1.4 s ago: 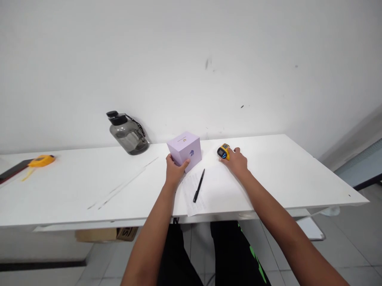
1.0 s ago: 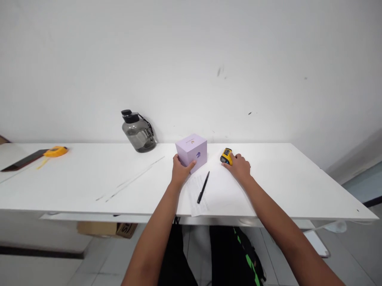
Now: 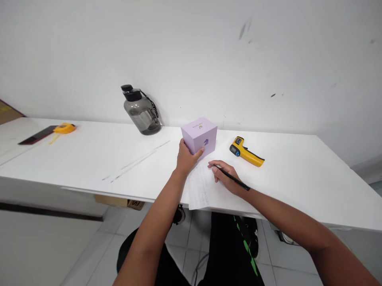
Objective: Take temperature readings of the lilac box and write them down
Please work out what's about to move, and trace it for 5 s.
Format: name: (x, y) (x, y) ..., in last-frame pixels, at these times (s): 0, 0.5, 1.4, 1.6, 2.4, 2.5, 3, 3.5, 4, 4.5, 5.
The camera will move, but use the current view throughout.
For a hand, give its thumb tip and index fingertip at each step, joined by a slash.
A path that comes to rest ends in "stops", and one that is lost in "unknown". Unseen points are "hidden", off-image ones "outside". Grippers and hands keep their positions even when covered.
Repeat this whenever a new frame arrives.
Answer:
yellow infrared thermometer: (245, 152) (245, 152) (245, 152) (245, 152) (245, 152) (245, 152) (245, 152) (245, 152) (247, 151) (240, 141) (211, 157)
black pen: (232, 177) (227, 176) (225, 177) (224, 176) (225, 176) (225, 176) (229, 169) (233, 179) (232, 196) stops
left hand: (204, 149)/(187, 138) (203, 149)/(187, 138) (204, 149)/(187, 138) (204, 149)/(187, 138) (203, 149)/(187, 138) (203, 149)/(187, 138) (203, 149)/(188, 139) (202, 148)/(187, 140) (202, 148)/(188, 140) (198, 145)/(188, 141) (193, 142)/(188, 142)
right hand: (213, 166)/(208, 166) (204, 179)/(215, 187) (204, 180)/(217, 186) (204, 181)/(217, 187) (206, 179)/(216, 186) (205, 179)/(216, 186) (206, 172)/(213, 181) (215, 163)/(211, 160) (232, 156)/(225, 149) (235, 152)/(239, 148) (203, 170)/(208, 165)

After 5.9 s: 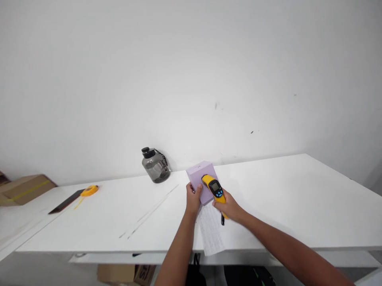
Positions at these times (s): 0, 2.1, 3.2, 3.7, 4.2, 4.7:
yellow infrared thermometer: (215, 188) (224, 178) (223, 179) (221, 182) (226, 181) (231, 174)
right hand: (212, 204)/(213, 197) (217, 188)/(220, 180) (216, 189)/(219, 181) (219, 186)/(218, 182) (222, 181)/(221, 183) (232, 182)/(233, 174)

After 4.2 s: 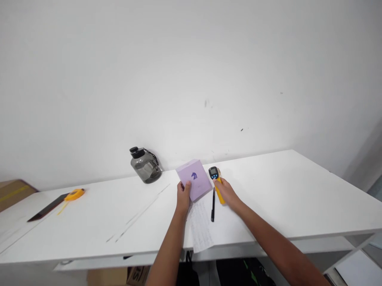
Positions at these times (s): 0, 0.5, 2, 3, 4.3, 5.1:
yellow infrared thermometer: (216, 179) (222, 172) (225, 178) stops
black pen: (213, 205) (213, 205) (222, 205) (215, 210) (215, 207) (214, 206)
right hand: (212, 179)/(212, 181) (223, 180)/(225, 171) (210, 200)/(214, 205) (206, 218)/(217, 228) (207, 215)/(217, 224) (205, 215)/(215, 225)

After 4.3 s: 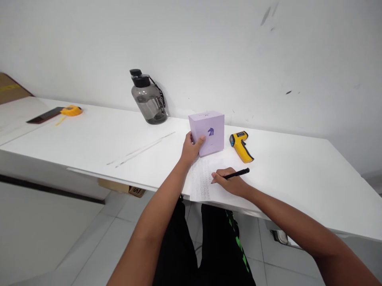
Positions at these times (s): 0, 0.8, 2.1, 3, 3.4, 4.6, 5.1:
yellow infrared thermometer: (241, 146) (241, 146) (239, 142) (227, 151) (227, 150) (229, 148) (243, 142)
left hand: (204, 135)/(197, 132) (204, 135)/(196, 132) (203, 134)/(196, 132) (205, 137)/(197, 134) (207, 141)/(197, 134) (205, 139)/(198, 135) (202, 136)/(189, 132)
right hand: (210, 174)/(218, 185) (209, 174)/(215, 185) (234, 151)/(242, 142) (215, 164)/(221, 161) (216, 162)/(221, 161) (219, 159)/(224, 156) (229, 150)/(235, 148)

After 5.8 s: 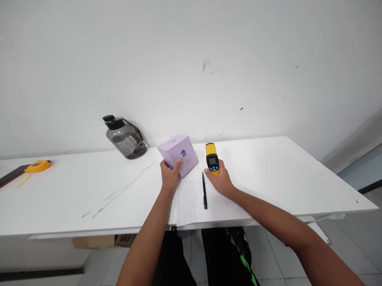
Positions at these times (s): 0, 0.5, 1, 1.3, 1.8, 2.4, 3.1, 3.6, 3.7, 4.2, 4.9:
yellow infrared thermometer: (212, 159) (212, 159) (211, 159) (211, 159) (210, 160) (214, 159) (221, 162) stops
black pen: (204, 191) (204, 191) (204, 191) (204, 191) (204, 191) (204, 191) (188, 209) (192, 195) (194, 188) (206, 188) (203, 187)
right hand: (205, 169)/(211, 164) (205, 169)/(211, 164) (205, 169)/(211, 164) (204, 169)/(210, 162) (210, 168)/(213, 157) (217, 165)/(216, 156) (206, 190)/(197, 190) (206, 186)/(203, 189) (208, 178)/(204, 181) (201, 180)/(200, 190) (193, 192)/(204, 197)

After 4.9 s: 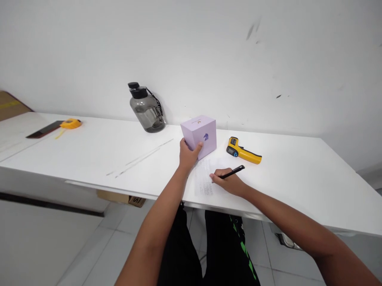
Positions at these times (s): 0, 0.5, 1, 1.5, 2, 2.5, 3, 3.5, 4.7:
yellow infrared thermometer: (242, 152) (242, 152) (242, 152) (242, 152) (242, 152) (242, 152) (242, 152) (242, 152) (242, 142)
black pen: (230, 173) (230, 173) (230, 172) (230, 173) (231, 174) (231, 171) (232, 171) (236, 173) (220, 172)
right hand: (209, 175)/(219, 183) (210, 174)/(217, 183) (209, 175)/(217, 184) (210, 174)/(218, 183) (209, 174)/(221, 182) (210, 173)/(218, 183) (209, 173)/(217, 183) (215, 164)/(215, 167) (235, 148)/(243, 146)

